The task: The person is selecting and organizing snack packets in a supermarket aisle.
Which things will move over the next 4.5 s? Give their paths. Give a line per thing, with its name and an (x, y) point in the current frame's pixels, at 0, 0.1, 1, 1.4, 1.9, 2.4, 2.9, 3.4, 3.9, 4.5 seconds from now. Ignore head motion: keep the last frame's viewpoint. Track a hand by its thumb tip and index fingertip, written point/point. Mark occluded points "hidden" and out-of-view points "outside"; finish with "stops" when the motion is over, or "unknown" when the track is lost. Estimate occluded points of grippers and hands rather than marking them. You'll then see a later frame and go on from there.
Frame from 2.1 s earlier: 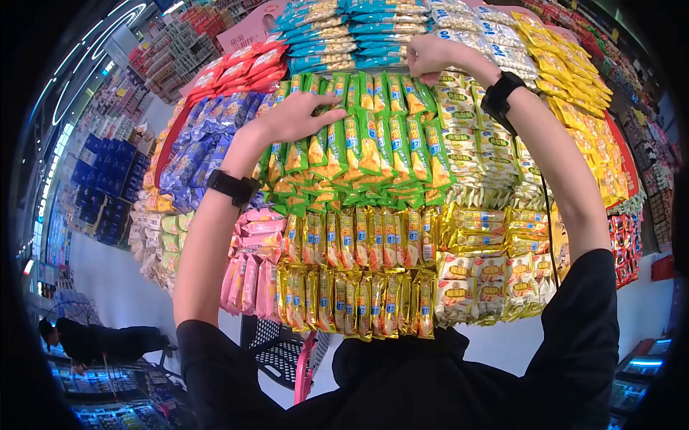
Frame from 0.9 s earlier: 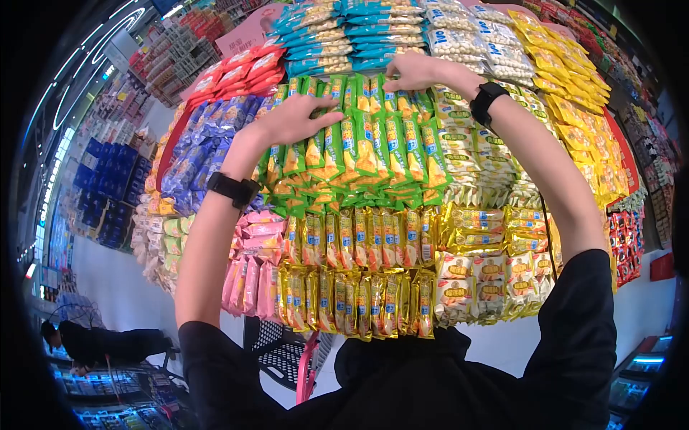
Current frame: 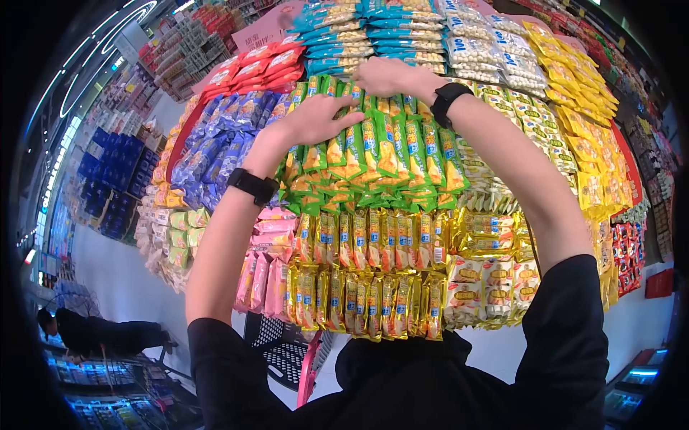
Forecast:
green snack packet: (296, 157) (296, 157) (296, 157) (296, 157) (296, 157) (296, 150) (292, 139) (302, 150) (298, 140) (315, 142)
left hand: (365, 118)/(355, 104) (363, 117)/(356, 104) (320, 106)/(316, 97) (315, 109)/(314, 102) (290, 120)/(290, 102) (287, 178)/(286, 151) (279, 178)/(278, 162) (283, 179)/(277, 156) (306, 172)/(296, 147) (303, 170)/(303, 165)
right hand: (361, 84)/(361, 81) (362, 83)/(365, 82) (326, 80)/(326, 74) (312, 82)/(312, 77) (310, 88)/(309, 79) (329, 123)/(305, 132) (299, 119)/(292, 116) (302, 130)/(297, 131) (336, 100)/(323, 104) (350, 116)/(335, 114)

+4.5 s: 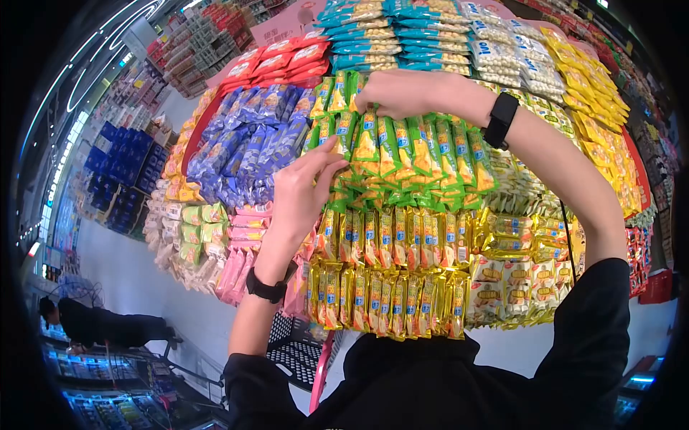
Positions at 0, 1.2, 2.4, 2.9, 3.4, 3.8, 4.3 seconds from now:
left hand: (338, 165)/(338, 159) (431, 179)/(431, 151) (434, 177)/(431, 161) (435, 174)/(432, 164) (438, 174)/(436, 159) (437, 175)/(433, 157) (496, 200)/(498, 175)
right hand: (383, 112)/(367, 110) (478, 126)/(483, 120) (422, 131)/(418, 114) (416, 119)/(417, 110) (410, 122)/(418, 112) (415, 117)/(418, 107) (475, 120)/(487, 130)

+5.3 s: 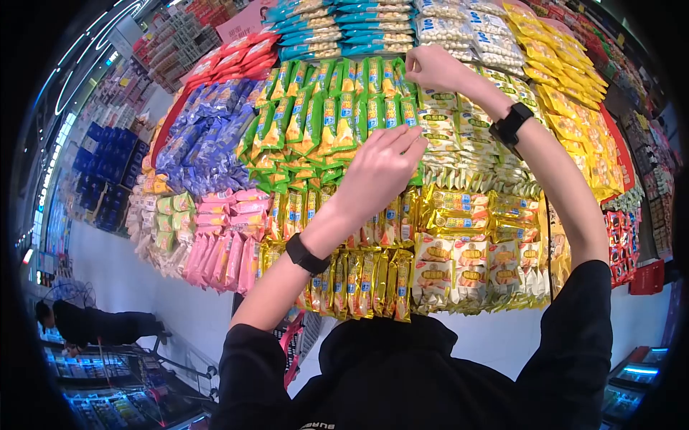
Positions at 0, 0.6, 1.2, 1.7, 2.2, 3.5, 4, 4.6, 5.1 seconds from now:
left hand: (416, 156)/(421, 141) (414, 158)/(418, 142) (413, 157)/(416, 141) (406, 183)/(406, 137) (334, 297)/(339, 289) (293, 375)/(283, 373) (340, 386)/(326, 378) (384, 393)/(371, 387) (367, 394)/(367, 390)
right hand: (411, 77)/(415, 74) (400, 82)/(415, 78) (407, 71)/(411, 68) (390, 76)/(387, 63) (416, 136)/(412, 119) (331, 408)/(328, 397) (351, 415)/(345, 404) (383, 414)/(385, 405) (362, 404)/(368, 400)

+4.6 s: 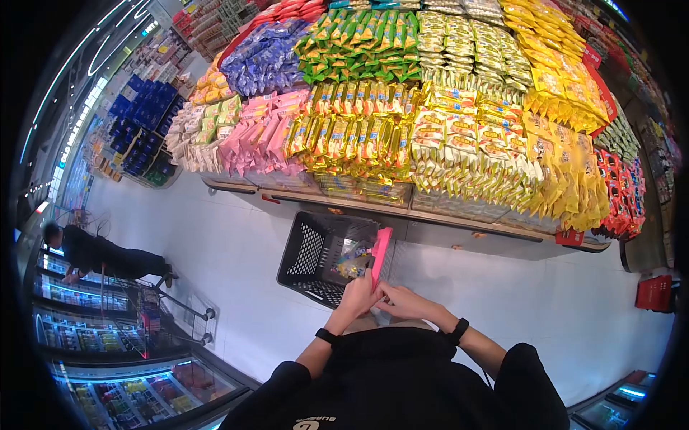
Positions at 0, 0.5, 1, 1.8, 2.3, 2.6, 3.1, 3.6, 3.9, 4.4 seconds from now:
left hand: (381, 285)/(369, 277) (363, 285)/(364, 282) (355, 262)/(358, 258) (402, 190)/(403, 181) (383, 203)/(384, 197) (384, 200)/(383, 194) (401, 169)/(400, 159) stops
right hand: (377, 305)/(380, 296) (356, 282)/(363, 282) (356, 186)/(362, 184) (403, 97)/(400, 96) (405, 92)/(398, 89) (411, 118)/(410, 117) (405, 120)/(407, 118) (428, 129)/(429, 120) (432, 137)/(428, 121) (437, 137)/(427, 120)

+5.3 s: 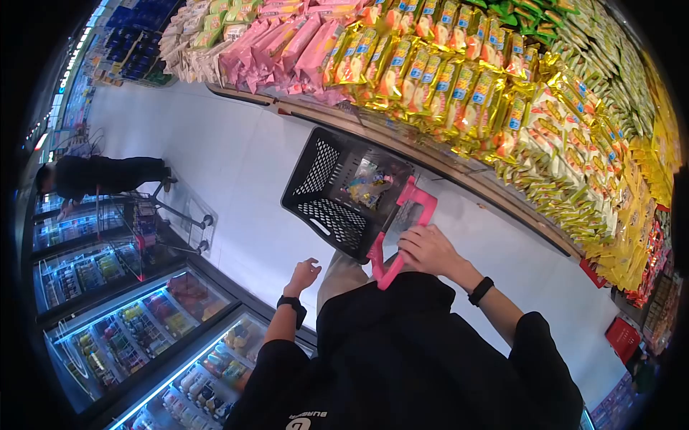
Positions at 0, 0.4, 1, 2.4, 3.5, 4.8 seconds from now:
blue sachima snack packet: hidden hidden hidden (362, 179) (359, 188) (222, 194)
left hand: (321, 268)/(317, 262) (296, 246)/(296, 248) (322, 223)/(322, 222) (359, 188)/(357, 187) (344, 184)/(343, 180) (225, 212)/(244, 168)
right hand: (402, 253)/(403, 245) (391, 233)/(393, 234) (343, 216)/(349, 215) (355, 198)/(357, 197) (365, 185)/(366, 187) (406, 242)/(424, 239)

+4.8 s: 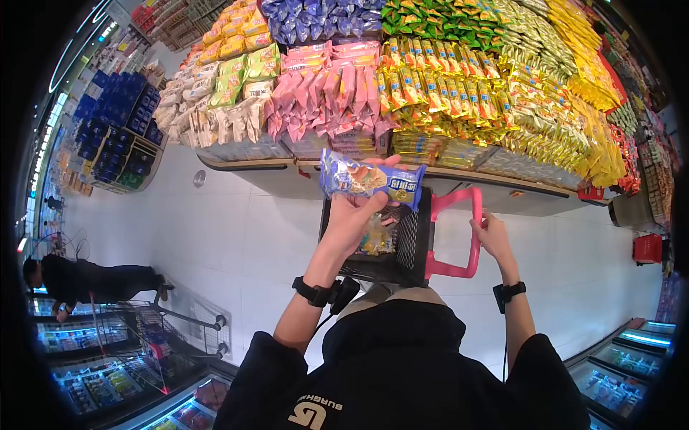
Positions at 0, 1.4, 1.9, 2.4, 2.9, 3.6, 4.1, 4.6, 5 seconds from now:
blue sachima snack packet: (371, 181) (315, 188) (315, 177) (407, 86) (421, 44) (371, 24) (353, 14) stops
left hand: (387, 191)/(382, 158) (314, 216)/(299, 182) (306, 198)/(290, 161) (404, 99)/(380, 59) (407, 45)/(395, 37) (354, 45)/(357, 27) (345, 22)/(331, 15) (360, 18)/(349, 3) (360, 18)/(347, 7)
right hand: (471, 225)/(480, 218) (314, 232)/(314, 231) (313, 225)/(319, 222) (433, 79)/(417, 85) (434, 46)/(431, 45) (402, 36)/(398, 21) (368, 22)/outside (370, 33)/(372, 17) (374, 34)/(382, 21)

